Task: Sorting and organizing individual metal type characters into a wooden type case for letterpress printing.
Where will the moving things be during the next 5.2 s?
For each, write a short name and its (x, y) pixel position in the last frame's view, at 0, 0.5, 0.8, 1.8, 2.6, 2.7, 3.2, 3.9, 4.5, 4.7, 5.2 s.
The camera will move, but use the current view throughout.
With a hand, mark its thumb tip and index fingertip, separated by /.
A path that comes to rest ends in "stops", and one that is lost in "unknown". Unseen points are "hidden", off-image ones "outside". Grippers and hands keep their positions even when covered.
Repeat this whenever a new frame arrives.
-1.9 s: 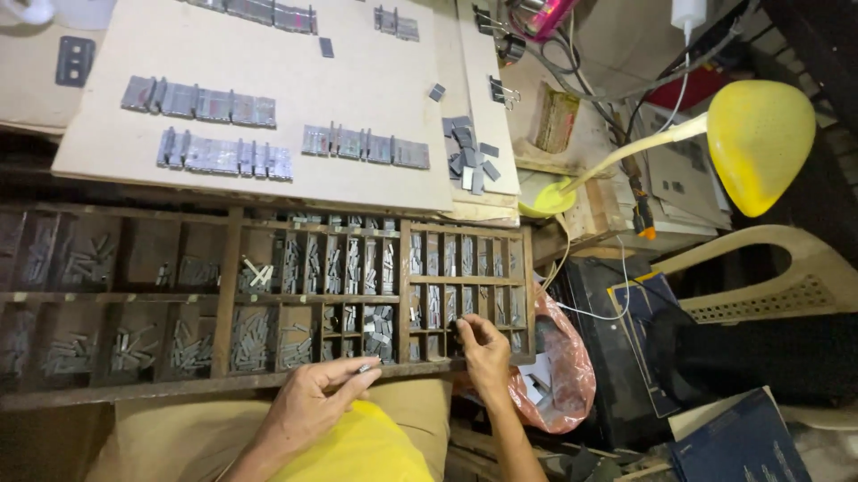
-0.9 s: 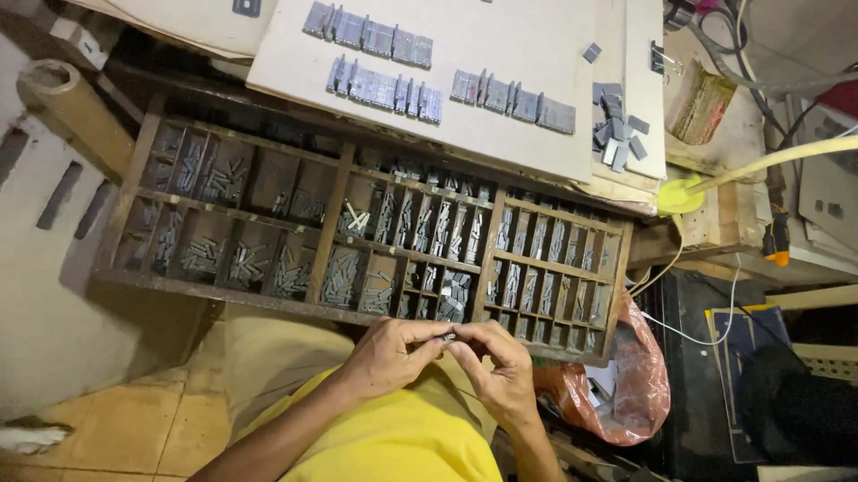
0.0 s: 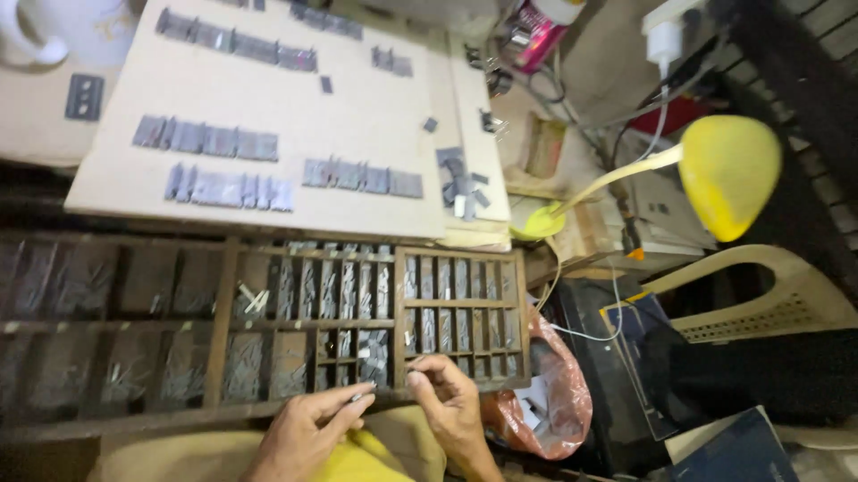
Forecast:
left hand: (365, 403)/(372, 384) (363, 402)/(370, 384) (366, 398)/(376, 383) (363, 410)/(371, 385) (372, 407)/(380, 390) (367, 405)/(375, 388) (360, 399)/(372, 384) (370, 407)/(380, 381) (369, 417)/(373, 378) (370, 423)/(371, 389) (363, 416)/(366, 386)
right hand: (418, 376)/(414, 372) (506, 252)/(502, 247) (493, 270)/(492, 265) (371, 410)/(364, 393) (432, 351)/(438, 329) (432, 360)/(444, 332) (429, 383)/(433, 368) (403, 390)/(394, 384) (380, 394)/(376, 393) (396, 361)/(393, 364) (387, 306)/(382, 307)

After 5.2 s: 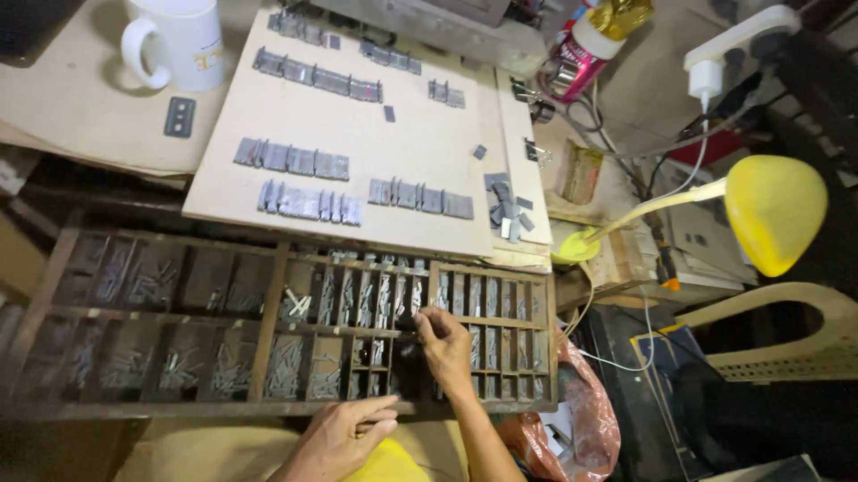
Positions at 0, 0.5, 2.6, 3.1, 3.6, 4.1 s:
flat gray metal spacer: (389, 114) (389, 114) (389, 114) (389, 114) (448, 152) (450, 157)
left hand: (394, 422)/(396, 394) (326, 373)/(328, 353) unknown
right hand: (420, 318)/(415, 318) (512, 302)/(515, 293) (445, 345)/(433, 343) (439, 110)/(424, 106) (457, 153)/(443, 145) (391, 111)/(377, 59)

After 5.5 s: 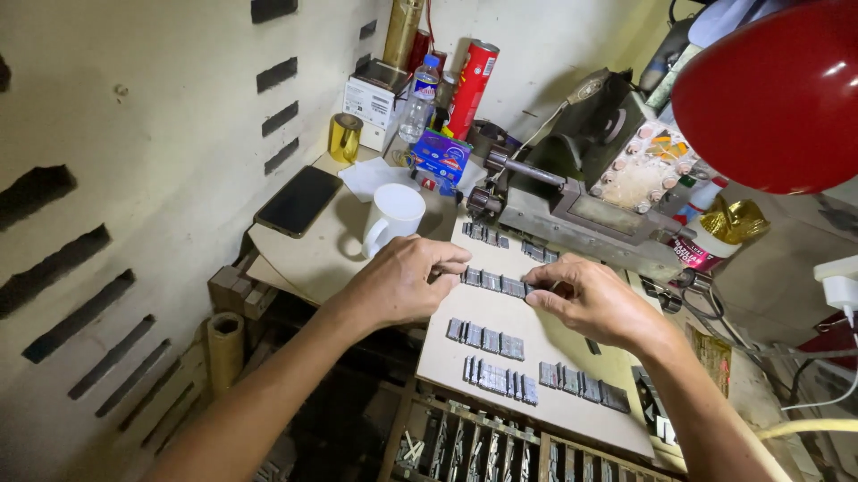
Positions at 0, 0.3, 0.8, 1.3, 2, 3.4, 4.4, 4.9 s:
left hand: (451, 278)/(469, 268) (456, 270)/(469, 257) (461, 278)/(479, 240) (468, 277)/(484, 252) (436, 238)/(470, 234) (409, 223)/(414, 230) (656, 347)/(601, 357) (593, 341)/(596, 343)
right hand: (532, 296)/(525, 285) (529, 295)/(521, 284) (551, 309)/(536, 269) (552, 306)/(542, 264) (538, 305)/(530, 295) (505, 284)/(499, 277) (615, 368)/(619, 366) (690, 399)/(669, 370)

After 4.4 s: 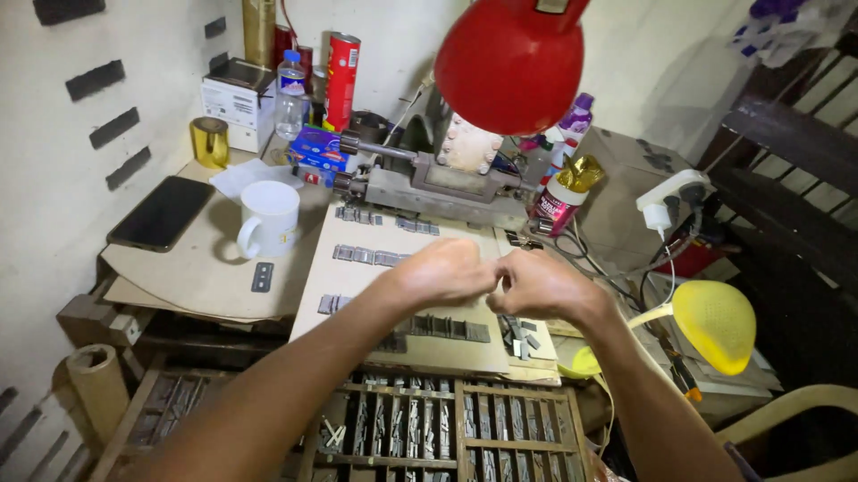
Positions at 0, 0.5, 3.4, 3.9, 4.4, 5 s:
left hand: (502, 284)/(471, 305) (459, 292)/(465, 293) (340, 434)/(340, 400) unknown
right hand: (486, 312)/(492, 311) (545, 323)/(531, 305) (440, 283)/(450, 279) unknown

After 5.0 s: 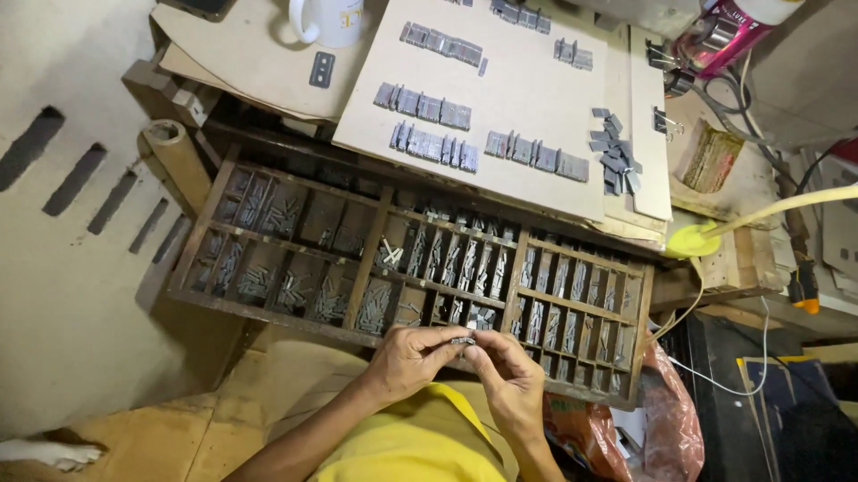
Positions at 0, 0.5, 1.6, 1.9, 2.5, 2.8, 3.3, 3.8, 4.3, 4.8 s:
short stack of metal type: (463, 340) (466, 339) (462, 341) (466, 345) (467, 352) (466, 355) (451, 344) (452, 349) (449, 346) (443, 339)
left hand: (460, 348)/(469, 328) (461, 345)/(469, 335) (467, 349)/(477, 339) (465, 356)/(475, 340) (463, 362)/(473, 341) (463, 367)/(471, 346) (455, 352)/(462, 340) (455, 360)/(463, 344) (455, 357)/(462, 343) (448, 349)/(454, 336)
right hand: (472, 355)/(471, 333) (484, 345)/(484, 342) (611, 340)/(612, 332) (505, 356)/(500, 341) (474, 364)/(472, 345) (473, 363)/(471, 352) (519, 347)/(513, 345) (569, 296)/(567, 293) (563, 314)/(575, 295) (561, 328)/(587, 307)

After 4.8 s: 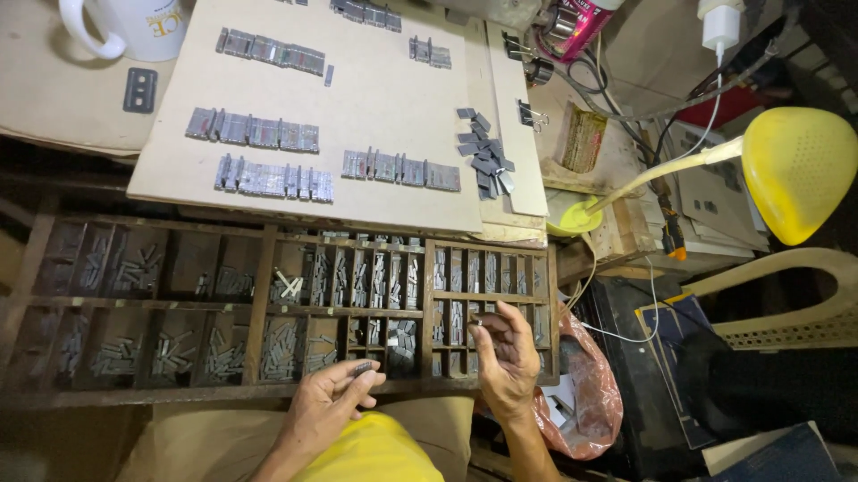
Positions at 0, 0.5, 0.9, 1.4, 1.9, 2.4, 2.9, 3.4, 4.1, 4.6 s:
short stack of metal type: (363, 368) (362, 367) (376, 367) (374, 367) (381, 374) (384, 374) (370, 369) (369, 369) (373, 368) (387, 376)
right hand: (478, 332)/(498, 305) (529, 247)/(535, 242) (464, 265)/(464, 261) (417, 306)/(407, 308) (388, 387)/(384, 367) (401, 377)/(397, 370) (463, 288)/(461, 281) (502, 306)/(507, 298) (519, 286)/(523, 277) (401, 384)/(394, 369)

